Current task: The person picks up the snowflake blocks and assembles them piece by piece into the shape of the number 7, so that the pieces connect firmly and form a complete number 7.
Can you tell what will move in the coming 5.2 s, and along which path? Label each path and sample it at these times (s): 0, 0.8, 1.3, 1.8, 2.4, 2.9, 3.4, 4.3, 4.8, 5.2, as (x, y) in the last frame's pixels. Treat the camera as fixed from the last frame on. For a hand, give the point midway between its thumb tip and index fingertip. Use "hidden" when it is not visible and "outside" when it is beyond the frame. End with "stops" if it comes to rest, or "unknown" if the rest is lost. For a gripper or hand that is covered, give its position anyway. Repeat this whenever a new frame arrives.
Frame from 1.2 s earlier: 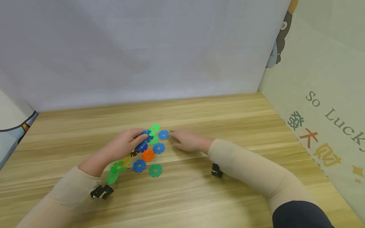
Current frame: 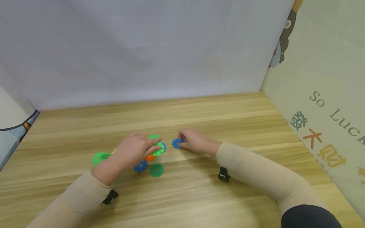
multicolored snowflake block chain: (111, 154) (103, 162) (103, 161) (103, 156) (103, 156) (146, 136) (128, 148) (131, 138) (146, 142) (151, 143)
light green snowflake block: (159, 148) (161, 148) (162, 148) (161, 145) (161, 145) (154, 135) (147, 121) (132, 112) (143, 121) (149, 126)
blue snowflake block: (177, 144) (174, 145) (174, 146) (170, 143) (169, 143) (162, 131) (151, 114) (131, 104) (141, 109) (148, 115)
light blue snowflake block: (163, 148) (163, 148) (163, 148) (163, 148) (163, 148) (163, 148) (154, 144) (168, 148) (167, 111) (163, 118)
left hand: (160, 143) (162, 149) (164, 147) (165, 144) (166, 144) (159, 134) (149, 119) (137, 110) (144, 112) (151, 115)
right hand: (176, 142) (173, 144) (173, 147) (169, 143) (166, 141) (163, 129) (159, 145) (166, 148) (162, 114) (161, 115)

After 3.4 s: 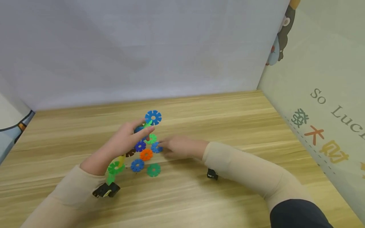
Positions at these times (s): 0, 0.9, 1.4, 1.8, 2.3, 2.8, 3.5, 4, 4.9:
multicolored snowflake block chain: (130, 153) (134, 143) (149, 146) (154, 148) (153, 146) (155, 146) (143, 149) (133, 144) (134, 145)
light green snowflake block: (148, 125) (133, 116) (145, 125) (152, 130) (151, 129) (153, 130) (141, 130) (129, 128) (131, 134)
blue snowflake block: (153, 118) (132, 109) (143, 113) (150, 119) (150, 120) (151, 119) (141, 118) (126, 115) (127, 122)
light blue snowflake block: (157, 148) (171, 151) (170, 115) (168, 122) (165, 120) (164, 120) (155, 119) (141, 115) (141, 120)
blue snowflake block: (137, 165) (137, 165) (137, 165) (137, 165) (137, 165) (137, 165) (137, 165) (137, 165) (152, 145)
left hand: (151, 122) (139, 114) (145, 115) (153, 119) (153, 119) (155, 119) (144, 119) (132, 118) (139, 116)
right hand: (160, 148) (168, 150) (164, 117) (163, 119) (161, 116) (162, 115) (157, 122) (141, 160) (154, 143)

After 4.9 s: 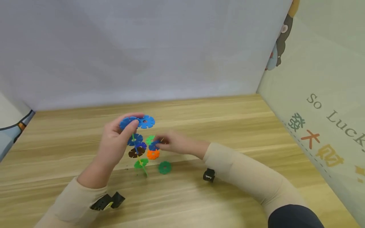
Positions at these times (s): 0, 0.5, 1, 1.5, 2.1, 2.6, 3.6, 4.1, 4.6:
multicolored snowflake block chain: (136, 146) (152, 150) (155, 154) (135, 131) (156, 136) (161, 143) (134, 133) (129, 130) (145, 140)
light green snowflake block: (133, 135) (148, 137) (150, 142) (131, 119) (150, 124) (155, 132) (128, 127) (114, 120) (126, 135)
blue snowflake block: (129, 124) (143, 124) (145, 128) (127, 104) (145, 110) (149, 118) (127, 110) (104, 104) (112, 121)
light blue snowflake block: (145, 122) (161, 122) (163, 126) (144, 105) (162, 109) (166, 116) (138, 114) (120, 107) (127, 121)
blue snowflake block: (155, 146) (184, 122) (188, 124) (157, 100) (180, 104) (184, 113) (149, 106) (131, 94) (144, 107)
teal green snowflake block: (165, 168) (165, 168) (165, 168) (165, 168) (165, 168) (165, 168) (165, 168) (164, 160) (183, 159)
left hand: (141, 117) (157, 121) (159, 124) (141, 103) (158, 108) (162, 116) (147, 109) (127, 100) (135, 112)
right hand: (155, 145) (177, 121) (179, 122) (158, 106) (172, 107) (174, 114) (150, 112) (161, 159) (181, 157)

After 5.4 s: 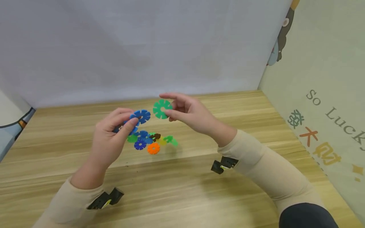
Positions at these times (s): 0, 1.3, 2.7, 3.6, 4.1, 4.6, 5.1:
multicolored snowflake block chain: (148, 138) (144, 133) (142, 135) (136, 135) (139, 138) (140, 129) (142, 135)
light green snowflake block: (132, 138) (131, 137) (122, 135) (113, 138) (117, 140) (119, 129) (127, 138)
blue snowflake block: (119, 129) hidden hidden (102, 138) (107, 140) (109, 129) hidden
light blue snowflake block: (132, 129) hidden (115, 121) (103, 125) (109, 127) (111, 117) (125, 129)
blue snowflake block: (140, 117) (138, 118) (120, 111) (105, 114) (111, 116) (115, 106) (132, 118)
teal green snowflake block: (163, 110) (149, 109) (129, 100) (108, 102) (116, 105) (120, 93) (145, 109)
orange snowflake block: (153, 149) (153, 149) (153, 149) (159, 160) (171, 160) (170, 124) (169, 103)
left hand: (138, 119) (138, 120) (119, 113) (104, 113) (109, 116) (113, 105) (135, 117)
right hand: (162, 105) (146, 106) (157, 119) (158, 157) (169, 161) (165, 126) (165, 106)

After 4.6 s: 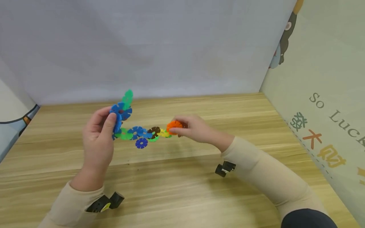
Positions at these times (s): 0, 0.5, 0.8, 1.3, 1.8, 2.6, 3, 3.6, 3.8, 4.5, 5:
multicolored snowflake block chain: (146, 134) (148, 140) (147, 146) (144, 145) (139, 147) (132, 150) (134, 145) (158, 133) (156, 138) (145, 134) (146, 142)
light green snowflake block: (125, 135) (133, 143) (134, 149) (132, 148) (128, 147) (123, 142) (120, 140) (142, 136) (140, 141) (128, 142) (130, 151)
blue snowflake block: (115, 135) hidden hidden hidden hidden hidden hidden (132, 135) (132, 141) (116, 147) (118, 156)
light blue snowflake block: (117, 123) (132, 135) hidden hidden hidden hidden hidden hidden hidden (114, 141) (115, 149)
blue snowflake block: (121, 111) (138, 123) (145, 127) (146, 126) (145, 127) (141, 130) (134, 119) (136, 123) (137, 127) (112, 131) (113, 140)
teal green snowflake block: (127, 99) (152, 115) (161, 122) (161, 122) (160, 123) (155, 128) (149, 115) (141, 118) (137, 123) (108, 126) (108, 135)
orange snowflake block: (175, 128) (174, 108) (177, 112) (177, 115) (175, 118) (170, 123) (163, 107) (143, 103) (138, 109) (103, 113) (102, 123)
light green snowflake block: (153, 137) (153, 137) (153, 137) (153, 137) (153, 137) (153, 137) (153, 137) (153, 137) (153, 137) (153, 140) (169, 156)
left hand: (119, 111) (140, 122) (148, 128) (149, 127) (148, 128) (144, 131) (138, 118) (147, 106) (141, 110) (108, 113) (107, 121)
right hand: (169, 130) (170, 111) (173, 115) (173, 120) (170, 122) (164, 125) (157, 109) (145, 104) (152, 108) (156, 148) (167, 157)

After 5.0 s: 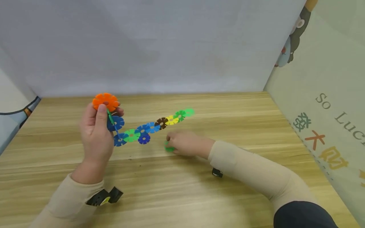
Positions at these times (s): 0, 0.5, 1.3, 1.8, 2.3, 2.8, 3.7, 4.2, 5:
multicolored snowflake block chain: (149, 128) (144, 128) (150, 134) (162, 140) (163, 136) (158, 132) (157, 132) (159, 140) (136, 127)
light green snowflake block: (132, 136) (124, 135) (133, 138) (145, 147) (148, 142) (146, 140) (147, 139) (144, 144) (121, 135)
blue snowflake block: (120, 139) (112, 138) (122, 142) (137, 148) hidden hidden hidden hidden (113, 137)
blue snowflake block: (115, 123) (109, 122) (121, 127) (139, 135) (145, 131) hidden hidden hidden (114, 121)
teal green snowflake block: (111, 117) (105, 116) (118, 122) (138, 133) (144, 131) (146, 129) (147, 128) (144, 128) (114, 115)
orange snowflake block: (106, 103) (101, 101) (115, 108) (136, 119) (143, 119) (146, 117) (144, 114) (143, 114) (113, 101)
light green snowflake block: (169, 146) (172, 152) (165, 123) (154, 114) (147, 106) (150, 106) (149, 104) (149, 100) (112, 91)
left hand: (110, 103) (107, 102) (119, 108) (138, 120) (145, 118) (148, 117) (149, 115) (148, 113) (109, 95)
right hand: (168, 148) (170, 152) (165, 125) (154, 107) (149, 102) (152, 100) (149, 102) (145, 99) (146, 154)

